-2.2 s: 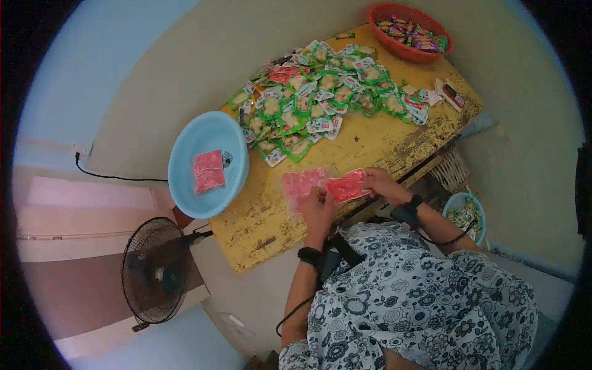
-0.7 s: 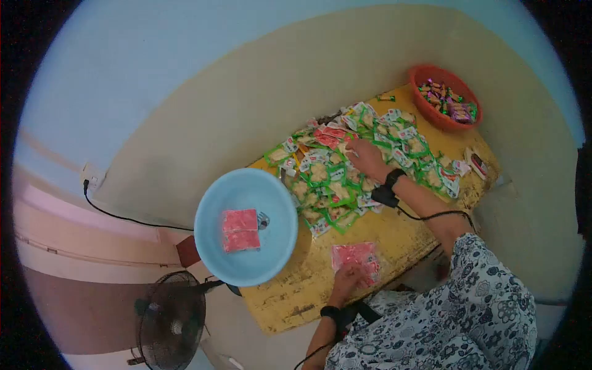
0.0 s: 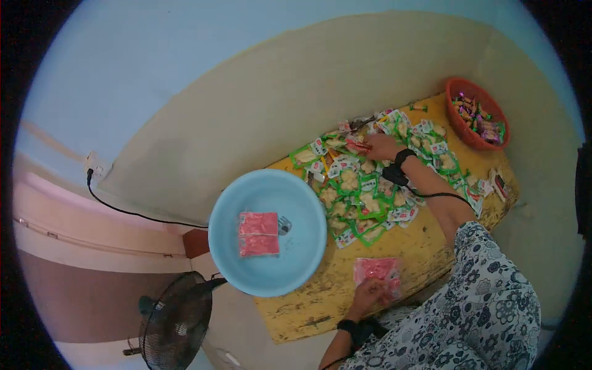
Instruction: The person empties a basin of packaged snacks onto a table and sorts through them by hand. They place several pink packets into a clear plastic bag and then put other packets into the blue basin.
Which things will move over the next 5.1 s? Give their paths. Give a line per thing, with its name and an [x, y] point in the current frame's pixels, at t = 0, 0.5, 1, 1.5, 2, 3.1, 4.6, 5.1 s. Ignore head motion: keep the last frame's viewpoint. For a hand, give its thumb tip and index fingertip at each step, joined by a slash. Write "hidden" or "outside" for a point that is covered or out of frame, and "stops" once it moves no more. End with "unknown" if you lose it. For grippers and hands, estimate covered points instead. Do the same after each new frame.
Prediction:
clear plastic bag: [377, 276] [379, 276] [389, 271] [388, 266] [386, 264] [384, 264] [385, 267] [380, 268]
pink snack packet: [358, 143] [362, 153] [425, 228] [421, 227] [421, 219] [412, 247] [400, 250] [382, 249]
pink snack packet: [357, 148] [368, 162] [441, 252] [453, 269] stops
left hand: [385, 288]/[385, 284] [383, 288]/[384, 284] [392, 280]/[392, 278] [390, 275]/[388, 275] [397, 274]/[386, 275] [390, 271]/[385, 272] [393, 272]/[389, 273] [399, 268]/[395, 265]
right hand: [367, 158]/[367, 144] [386, 163]/[385, 156] [441, 241]/[441, 233] [443, 235]/[442, 219] [440, 234]/[443, 220] [433, 252]/[432, 244] [426, 253]/[425, 252] [409, 254]/[407, 253]

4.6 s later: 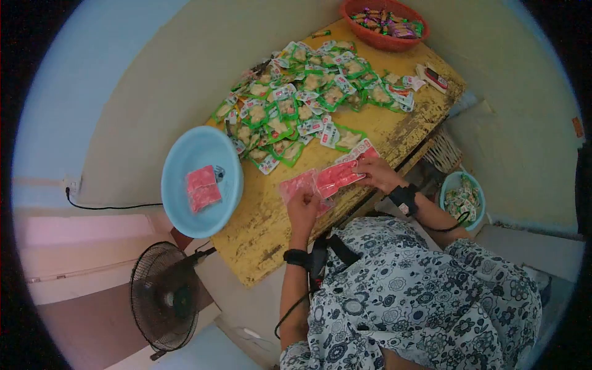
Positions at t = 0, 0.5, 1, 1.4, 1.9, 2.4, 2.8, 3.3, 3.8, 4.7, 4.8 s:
clear plastic bag: [304, 191] [300, 193] [300, 192] [301, 191] [300, 191] [298, 191] [296, 192] [295, 191] [292, 191] [302, 194] [306, 194]
pink snack packet: [338, 178] [315, 180] [299, 189] hidden hidden hidden hidden hidden hidden hidden hidden
pink snack packet: [360, 154] [360, 154] [360, 154] [367, 149] [356, 166] [359, 169] [360, 170] [350, 170] [332, 183] [298, 186] hidden
left hand: [316, 196]/[312, 198] [324, 191]/[320, 189] [324, 197]/[323, 196] [321, 201]/[320, 198] [315, 201]/[314, 201] [312, 203]/[311, 200] [312, 204]/[311, 202] [311, 206]/[311, 204] [313, 203]/[312, 201] [318, 200]/[317, 197] [308, 200]/[303, 192]
right hand: [354, 167]/[356, 167] [333, 172]/[332, 172] [319, 182]/[319, 177] [340, 166]/[341, 160] [365, 164]/[372, 149] [372, 164]/[372, 160] [378, 168]/[374, 159] [371, 167]/[370, 159] [350, 178]/[348, 170] [331, 187]/[335, 185] [339, 186]/[342, 182]

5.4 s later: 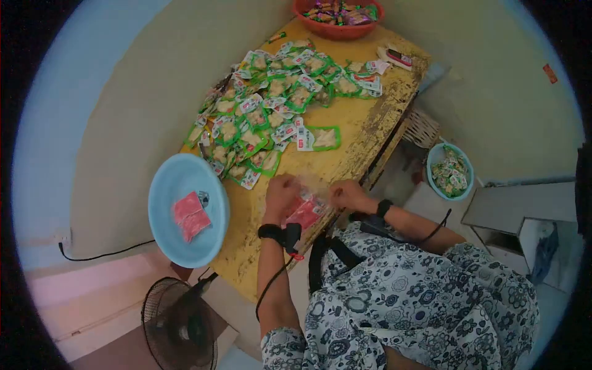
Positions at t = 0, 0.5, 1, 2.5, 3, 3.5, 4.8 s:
clear plastic bag: [306, 205] [290, 214] [285, 213] [290, 202] [273, 196] [274, 209] [290, 200]
left hand: [297, 185]/[294, 182] [271, 234]/[268, 229] [285, 229]/[266, 216] [291, 224]/[282, 215] [274, 218]/[267, 205] [279, 238]/[273, 207] [296, 218]/[278, 211]
right hand: [330, 202]/[333, 199] [321, 197]/[319, 192] [308, 187]/[300, 181] [305, 155]/[308, 155] [296, 206]/[285, 179] [294, 214]/[292, 192] [310, 200]/[296, 183]

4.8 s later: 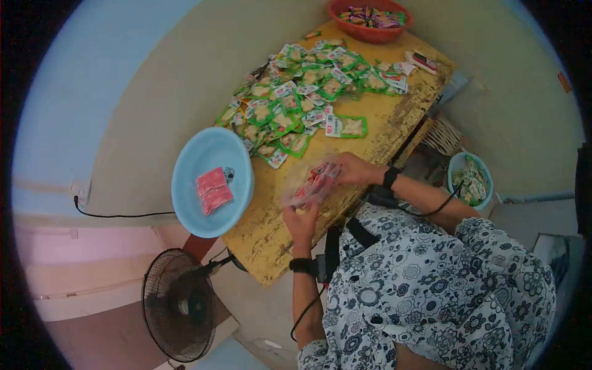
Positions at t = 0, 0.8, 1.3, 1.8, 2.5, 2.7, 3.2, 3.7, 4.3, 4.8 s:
clear plastic bag: [313, 183] [316, 182] [322, 181] [324, 187] [326, 194] [326, 192] [330, 191] [318, 204] [323, 195] [325, 192]
left hand: [317, 203]/[300, 193] [322, 195]/[307, 181] [304, 196]/[295, 186] [297, 201]/[287, 193] [301, 214]/[292, 213] [321, 205]/[308, 193] [311, 199]/[308, 197] [302, 205]/[301, 200] [303, 211]/[300, 203] [300, 207]/[300, 203]
right hand: [333, 184]/[321, 167] [337, 185]/[326, 168] [340, 159]/[336, 156] [341, 161]/[339, 159] [342, 171]/[343, 166] [341, 173]/[341, 168] [343, 174]/[344, 167] [321, 193]/[316, 186] [347, 176]/[344, 173] [339, 165]/[341, 166]

